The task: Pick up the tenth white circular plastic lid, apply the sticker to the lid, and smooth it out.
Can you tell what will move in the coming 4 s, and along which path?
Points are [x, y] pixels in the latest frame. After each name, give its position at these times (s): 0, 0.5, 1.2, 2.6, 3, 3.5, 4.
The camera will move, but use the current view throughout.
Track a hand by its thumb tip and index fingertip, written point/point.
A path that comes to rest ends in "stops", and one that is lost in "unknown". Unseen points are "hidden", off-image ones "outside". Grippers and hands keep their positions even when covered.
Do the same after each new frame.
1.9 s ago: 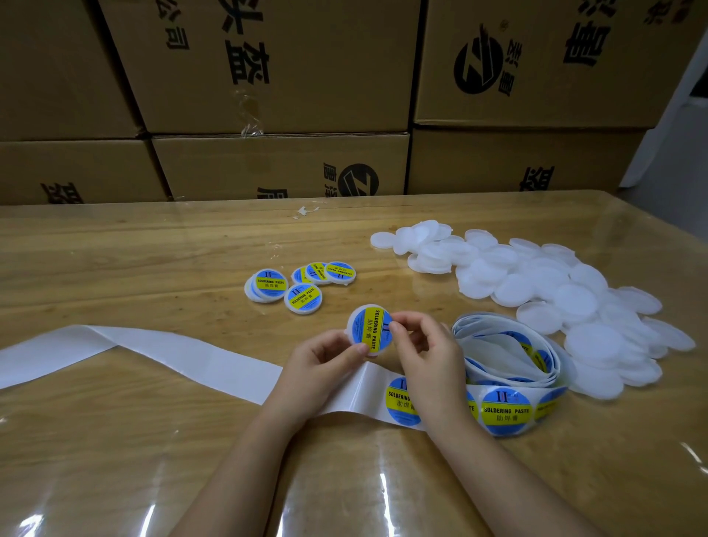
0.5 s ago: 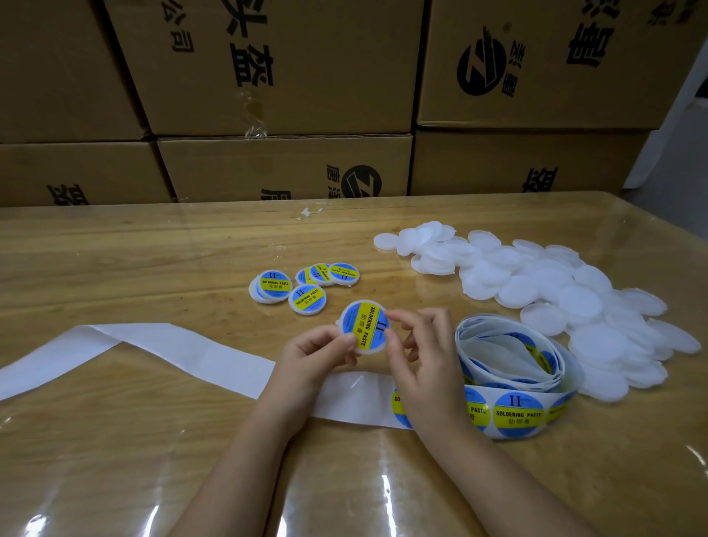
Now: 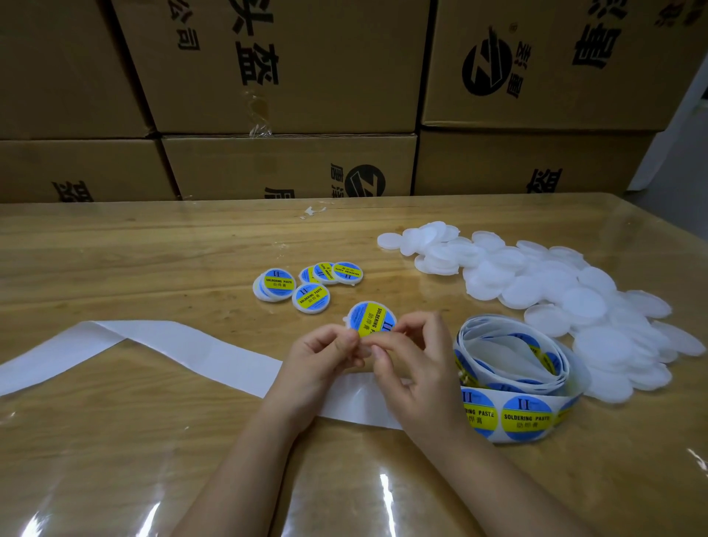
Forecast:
white plastic lid with blue and yellow sticker: [371, 322] [373, 344] [357, 332] [372, 350] [372, 351] [354, 333] [365, 341]
left hand: [362, 336]/[366, 350] [358, 333]/[364, 365] [335, 317]/[339, 349] [353, 327]/[352, 365] [354, 328]/[354, 365] [334, 314]/[334, 346] [349, 320]/[369, 338]
right hand: [381, 338]/[369, 336] [391, 333]/[373, 316] [404, 325]/[381, 317] [396, 329]/[374, 315] [393, 332]/[373, 314] [400, 333]/[377, 327] [375, 346]/[359, 326]

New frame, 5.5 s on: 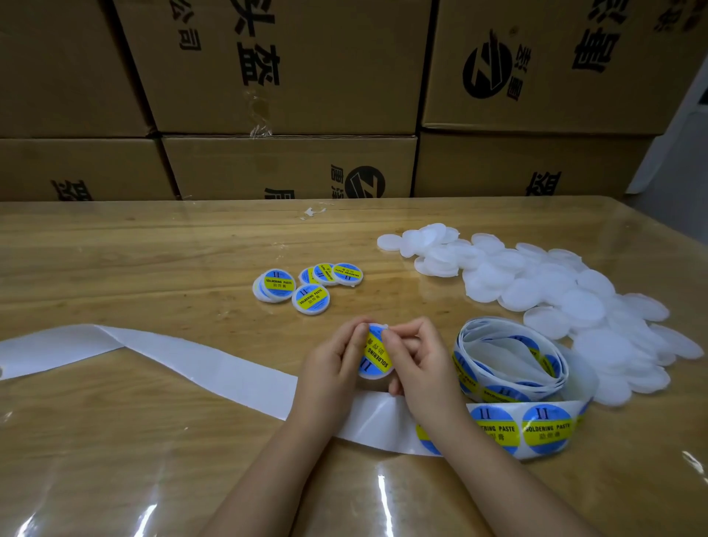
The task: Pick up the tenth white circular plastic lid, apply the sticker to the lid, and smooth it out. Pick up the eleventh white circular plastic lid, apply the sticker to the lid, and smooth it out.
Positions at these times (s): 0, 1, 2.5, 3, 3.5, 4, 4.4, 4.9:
white plastic lid with blue and yellow sticker: [374, 352] [318, 315] [315, 304] stops
roll of stickers with trailing white backing strip: [518, 381] [518, 381] [518, 379] [516, 379] [509, 378] [511, 373] [512, 367] [517, 365]
left hand: [363, 327]/[380, 322] [323, 320]/[313, 310] [354, 385]/[348, 393] [374, 372]/[362, 389] [365, 365]/[364, 367] [359, 345]/[362, 350] [428, 268]/[436, 249] [412, 268]/[416, 266]
right hand: [383, 333]/[388, 341] [372, 348]/[368, 328] [373, 352]/[365, 345] [378, 349]/[367, 338] [377, 355]/[373, 353] [388, 349]/[385, 350] [380, 353]/[380, 357] [378, 352]/[380, 357]

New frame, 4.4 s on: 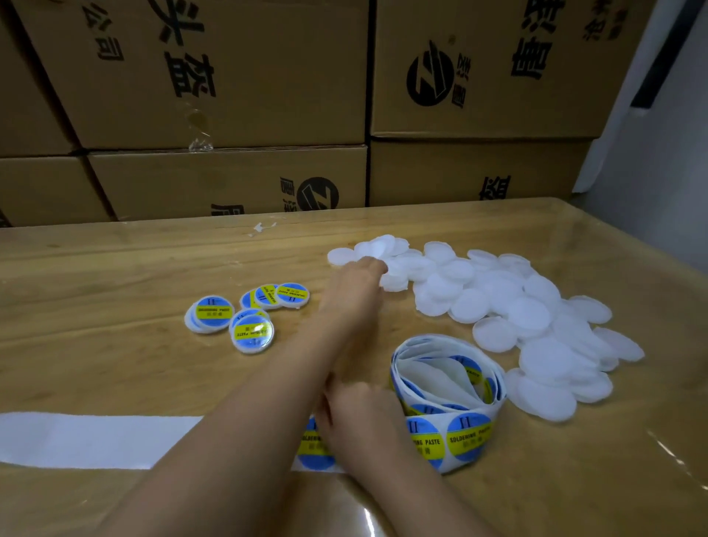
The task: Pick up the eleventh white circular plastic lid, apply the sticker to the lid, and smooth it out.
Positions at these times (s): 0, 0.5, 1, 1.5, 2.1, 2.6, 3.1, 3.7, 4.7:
white circular plastic lid: hidden hidden [312, 345] [291, 351] [309, 353] [315, 342] [307, 336] [304, 355] [324, 352]
roll of stickers with trailing white backing strip: [448, 396] [450, 396] [451, 398] [444, 393] [437, 395] [427, 399] [424, 399] [433, 398] [446, 401]
round blue and yellow sticker: [315, 444] [315, 444] [315, 444] [315, 444] [285, 440] [272, 439] [274, 428] [301, 401] [322, 352]
left hand: [375, 284]/[383, 264] [359, 285]/[363, 282] [297, 350]/[299, 352] [281, 349]/[277, 367] [290, 345]/[289, 372] [298, 341]/[295, 371] [291, 337]/[288, 360] [292, 352]/[295, 379] [312, 363]/[327, 351]
right hand: [320, 384]/[322, 387] [317, 384]/[322, 388] [303, 388]/[315, 396] [310, 411]/[326, 420] [301, 419]/[302, 414] [293, 412]/[277, 411] [284, 406]/[264, 392] [306, 369]/[300, 374] [345, 343]/[340, 331]

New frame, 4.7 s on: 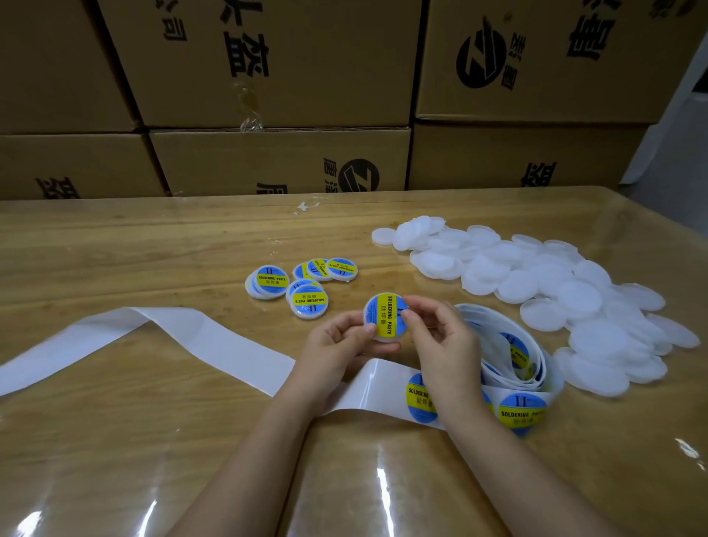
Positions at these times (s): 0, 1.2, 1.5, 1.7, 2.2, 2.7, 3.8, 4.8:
white circular plastic lid: [385, 317] [387, 319] [385, 319] [378, 319] [376, 315] [373, 322] [384, 350] [384, 331]
round blue and yellow sticker: [387, 316] [391, 320] [389, 320] [382, 319] [377, 315] [373, 322] [385, 349] [385, 331]
left hand: [375, 326]/[386, 317] [377, 327]/[387, 319] [379, 328]/[384, 329] [372, 322]/[377, 329] [359, 312]/[372, 327] [350, 305]/[365, 325] [371, 314]/[385, 340] [362, 308]/[367, 337]
right hand: [405, 310]/[402, 297] [405, 315]/[403, 307] [400, 316]/[406, 304] [398, 314]/[412, 298] [373, 331]/[389, 295] [391, 319]/[393, 314] [387, 315]/[393, 335] [359, 343]/[377, 298]

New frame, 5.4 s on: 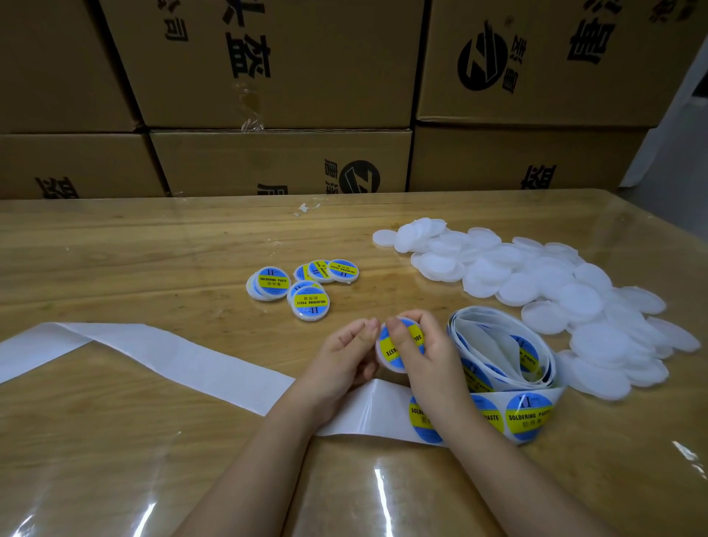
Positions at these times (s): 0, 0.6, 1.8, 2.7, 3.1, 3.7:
white circular plastic lid: [399, 344] [399, 342] [369, 338] [390, 340] [355, 310] [317, 309]
round blue and yellow sticker: [399, 343] [399, 342] [369, 338] [390, 340] [355, 310] [317, 308]
left hand: [380, 321]/[386, 348] [390, 322]/[384, 344] [354, 307]/[371, 326] [391, 336]/[393, 332] [337, 307]/[345, 317] [324, 327]/[327, 316]
right hand: [386, 318]/[390, 327] [389, 317]/[393, 324] [365, 349]/[365, 309] [404, 314]/[402, 325] [398, 327]/[392, 312] [392, 332]/[384, 321]

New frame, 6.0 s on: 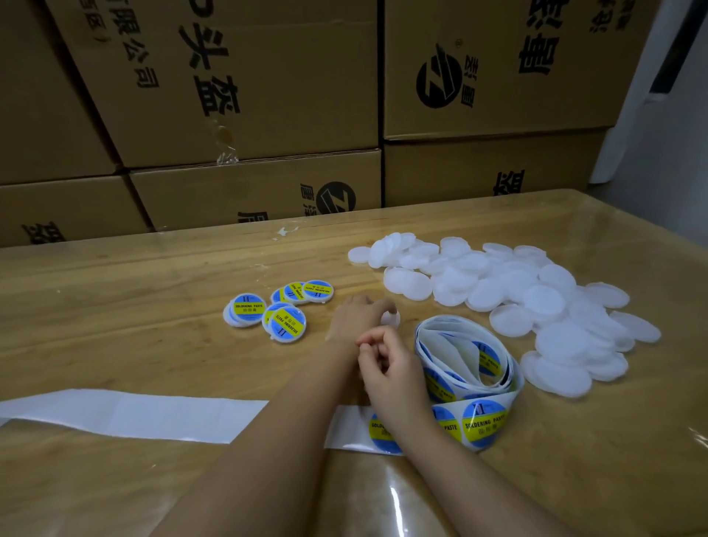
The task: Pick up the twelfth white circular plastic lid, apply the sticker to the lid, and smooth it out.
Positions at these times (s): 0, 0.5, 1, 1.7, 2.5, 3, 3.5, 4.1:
white circular plastic lid: hidden hidden [361, 339] [320, 378] [319, 363] [303, 358] [313, 352] [317, 352]
roll of stickers with trailing white backing strip: [468, 376] [468, 376] [468, 376] [468, 376] [453, 371] [443, 365] [436, 366] [433, 370]
round blue and yellow sticker: [384, 433] [384, 433] [384, 433] [384, 433] [384, 433] [315, 417] [300, 412] [294, 415]
right hand: [361, 349]/[357, 349] [364, 345]/[360, 349] [368, 344]/[362, 344] [357, 357]/[350, 353] [334, 372]/[329, 372] [330, 399]/[308, 386] [321, 388]/[300, 377] [308, 393]/[294, 379]

